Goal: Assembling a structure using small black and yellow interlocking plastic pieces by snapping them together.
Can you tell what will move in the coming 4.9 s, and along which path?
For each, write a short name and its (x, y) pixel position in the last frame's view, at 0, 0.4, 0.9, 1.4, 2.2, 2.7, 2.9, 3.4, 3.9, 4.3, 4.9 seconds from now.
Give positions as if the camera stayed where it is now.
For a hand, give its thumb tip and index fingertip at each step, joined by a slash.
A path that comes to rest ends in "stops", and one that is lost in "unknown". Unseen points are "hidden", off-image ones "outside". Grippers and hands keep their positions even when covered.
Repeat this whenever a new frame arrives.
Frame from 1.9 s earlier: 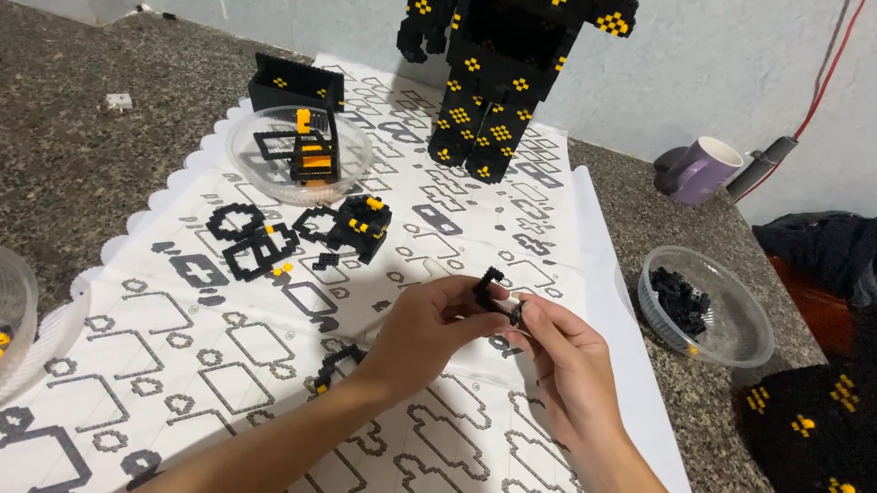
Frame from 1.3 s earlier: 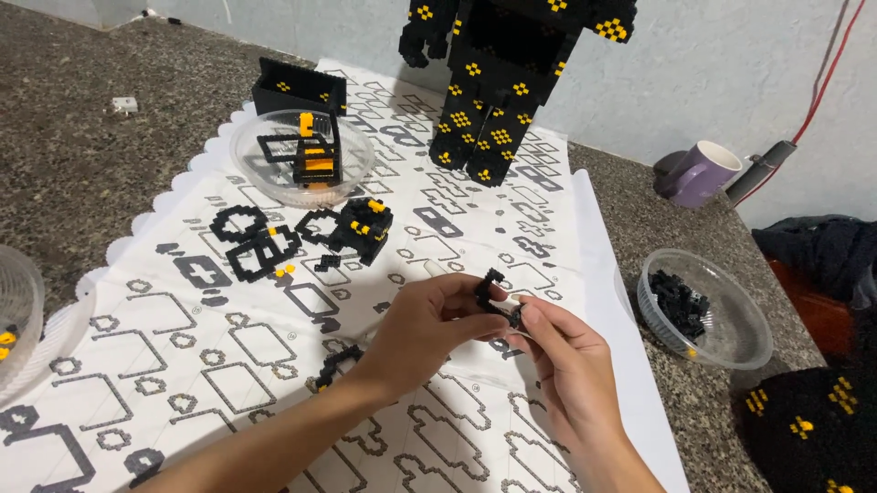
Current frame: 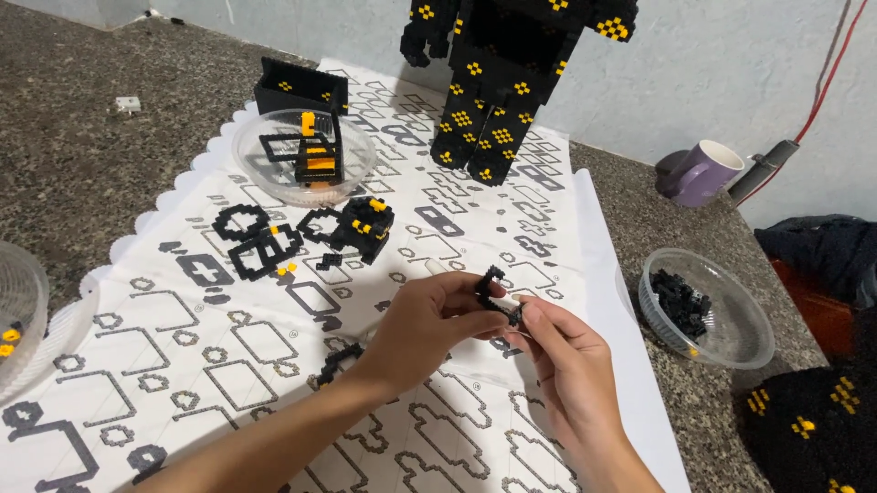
black C-shaped brick piece: (491, 299) (490, 299) (491, 300) (492, 301) (470, 313) (456, 325) (459, 323) (470, 329) (463, 326) stops
small white mallet: hidden hidden hidden hidden (436, 279) (436, 279) (439, 283) (488, 318) (492, 307) (481, 294) (464, 273)
left hand: (502, 317)/(504, 298) (503, 320)/(504, 300) (504, 320)/(503, 302) (505, 321)/(502, 305) (425, 256)/(416, 274) (418, 286)/(399, 296) (387, 297)/(408, 302) (464, 317)/(476, 315) (472, 297)/(433, 332) (460, 294)/(467, 302) (440, 270)/(426, 301)
right hand: (529, 311)/(521, 301) (529, 312)/(522, 300) (529, 311)/(521, 301) (528, 314)/(522, 303) (500, 323)/(496, 310) (479, 343)/(479, 316) (484, 341)/(481, 316) (487, 341)/(488, 303) (490, 342)/(487, 319) (479, 344)/(484, 312) (486, 340)/(484, 309)

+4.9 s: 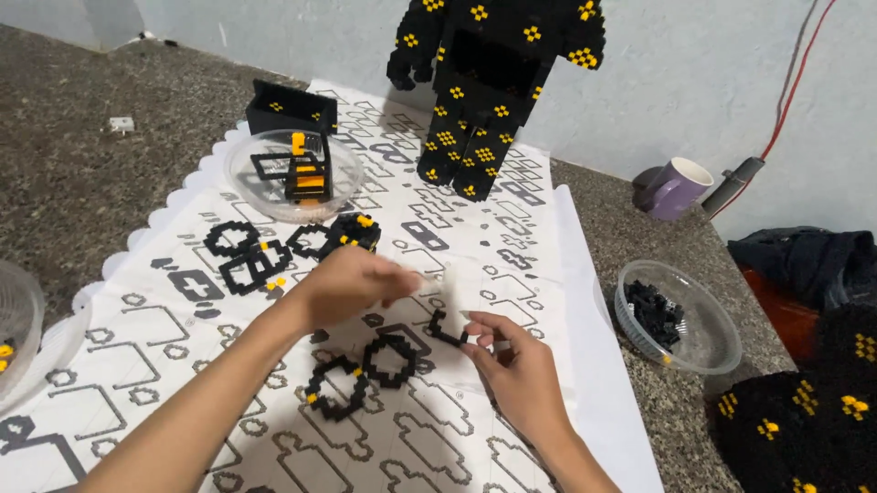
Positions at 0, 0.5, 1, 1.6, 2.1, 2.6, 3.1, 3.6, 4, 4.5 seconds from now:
small white mallet: (443, 285) (461, 329) (479, 316) (466, 312) (440, 313) (443, 274) (461, 278) (469, 307) (461, 316) (458, 318)
left hand: (420, 283)/(408, 312) (437, 330)/(445, 333) (456, 320)/(467, 311) (438, 309)/(454, 313) (414, 306)/(419, 307) (418, 280)/(428, 279) (435, 285)/(449, 283) (444, 311)/(455, 304) (441, 316)/(444, 316) (438, 318)/(441, 312)
right hand: (466, 349)/(465, 319) (468, 350)/(472, 313) (468, 354)/(468, 330) (468, 357)/(472, 321) (462, 356)/(465, 315) (437, 374)/(450, 345) (434, 374)/(447, 356) (419, 395)/(437, 347) (412, 404)/(443, 334) (411, 402)/(442, 328)

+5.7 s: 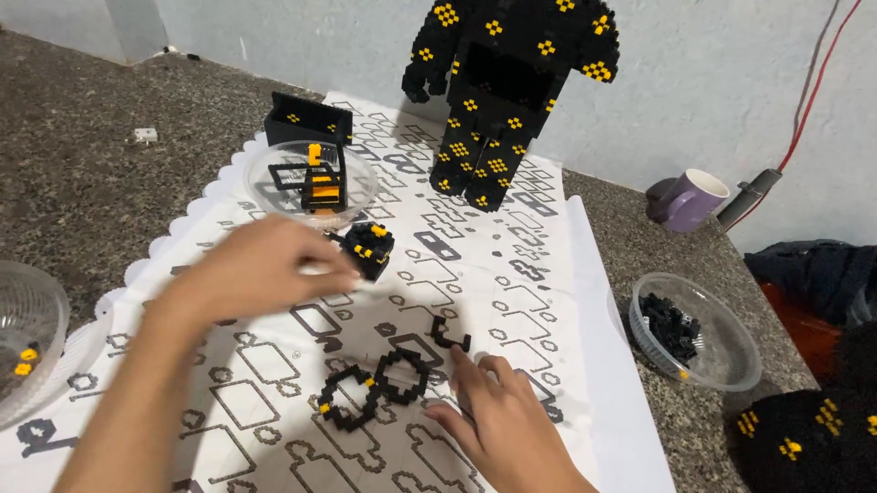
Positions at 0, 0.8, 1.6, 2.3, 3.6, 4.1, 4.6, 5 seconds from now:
black brick ring: hidden hidden hidden (244, 250) (389, 257) (478, 345) (482, 350) (475, 354)
black square brick frame: hidden hidden (244, 267) (212, 291) stops
left hand: (357, 286)/(359, 287) (291, 267)/(308, 275) (218, 251)/(256, 243) (240, 258)/(260, 235) (384, 258)/(387, 232) (482, 339)/(485, 324) (487, 347)/(487, 324) (484, 339)/(489, 320)
right hand: (428, 404)/(449, 360) (428, 404)/(442, 359) (431, 402)/(445, 367) (429, 403)/(443, 364) (441, 385)/(450, 363) (504, 343)/(495, 340) (509, 341)/(489, 344) (503, 347)/(485, 351)

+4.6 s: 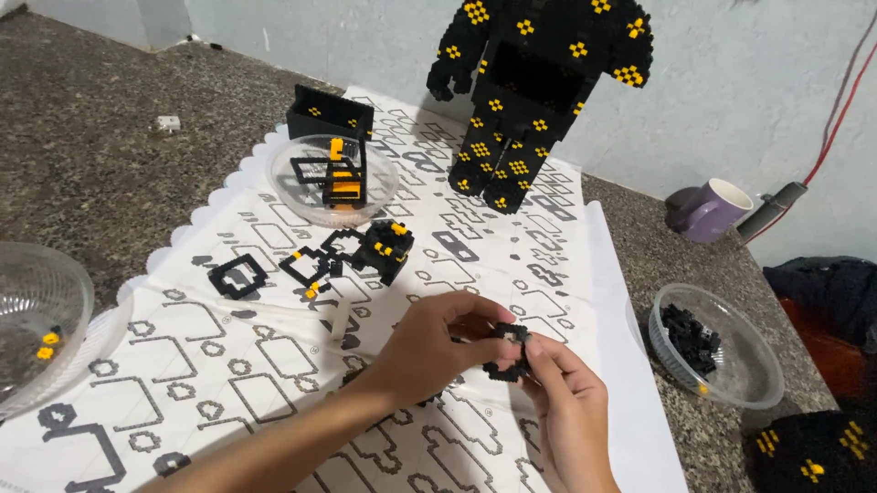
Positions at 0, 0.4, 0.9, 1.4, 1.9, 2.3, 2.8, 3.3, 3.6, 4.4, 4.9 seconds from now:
black brick ring: (507, 352) (500, 355) (508, 355) (518, 347) (497, 359) (496, 361) (491, 352) (488, 353) (478, 339) (480, 369) (341, 285)
tiny black brick: hidden hidden hidden hidden hidden hidden hidden hidden (509, 343) (554, 330) (546, 329)
left hand: (512, 349)/(512, 326) (509, 341)/(512, 322) (511, 339)/(524, 328) (524, 340)/(518, 311) (503, 340)/(522, 335) (503, 339)/(513, 338) (501, 339)/(512, 336) (500, 342)/(512, 335) (490, 315)/(501, 304) (478, 401)/(473, 390) (347, 279)/(368, 294)
right hand: (532, 344)/(511, 346) (525, 350)/(506, 353) (530, 352)/(515, 348) (547, 344)/(529, 345) (523, 350)/(507, 352) (524, 352)/(513, 342) (516, 358)/(518, 330) (518, 355)/(528, 325) (517, 358)/(528, 325) (563, 334)/(558, 320) (549, 337)/(544, 315)

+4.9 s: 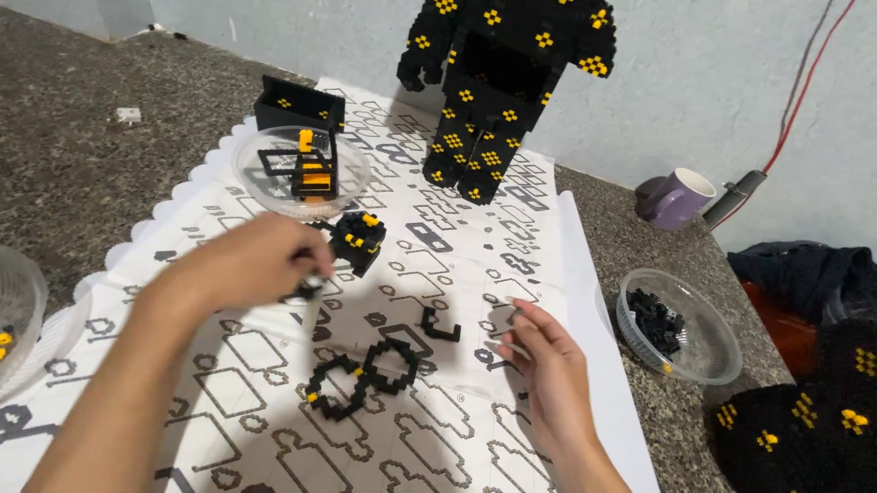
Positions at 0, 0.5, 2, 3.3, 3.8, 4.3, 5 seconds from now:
black C-shaped brick piece: (436, 329) (445, 334) (460, 316) (468, 306) (463, 303) (466, 307) (467, 315)
tiny black brick: (514, 316) (483, 325) (474, 336) (473, 330) (463, 345) (479, 329) hidden
left hand: (311, 271)/(334, 286) (449, 330)/(434, 326) (465, 339)/(469, 326) (455, 309)/(453, 297) (447, 303)/(443, 292) (453, 309)/(450, 300) (452, 313)/(453, 306)
right hand: (517, 324)/(512, 303) (487, 335)/(482, 318) (468, 349)/(453, 338) (478, 341)/(470, 330) (464, 348)/(457, 342) (484, 338)/(475, 328) (472, 342)/(466, 337)

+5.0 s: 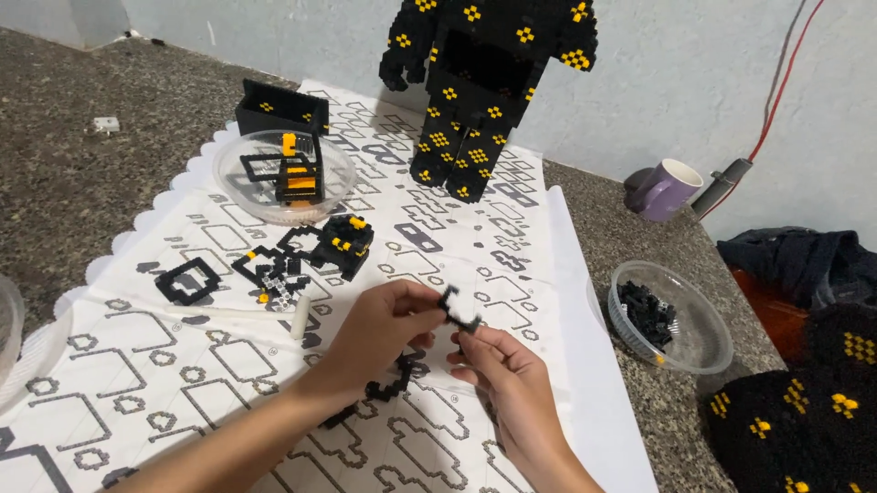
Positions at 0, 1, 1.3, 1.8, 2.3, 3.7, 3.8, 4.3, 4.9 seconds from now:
black C-shaped brick piece: (455, 315) (443, 326) (445, 327) (445, 327) (444, 324) (432, 321) (429, 321) (445, 329) (450, 331)
left hand: (442, 313)/(443, 306) (445, 328)/(449, 319) (442, 328)/(443, 316) (441, 326)/(441, 315) (442, 323)/(441, 312) (454, 341)/(455, 323) (455, 341)/(457, 334) (458, 333)/(462, 327) (459, 341)/(465, 332)
right hand: (463, 342)/(456, 337) (453, 348)/(440, 349) (450, 352)/(439, 342) (449, 360)/(442, 343) (445, 367)/(445, 345) (451, 358)/(444, 344) (448, 362)/(443, 345) (485, 336)/(476, 326) (486, 335)/(478, 325)

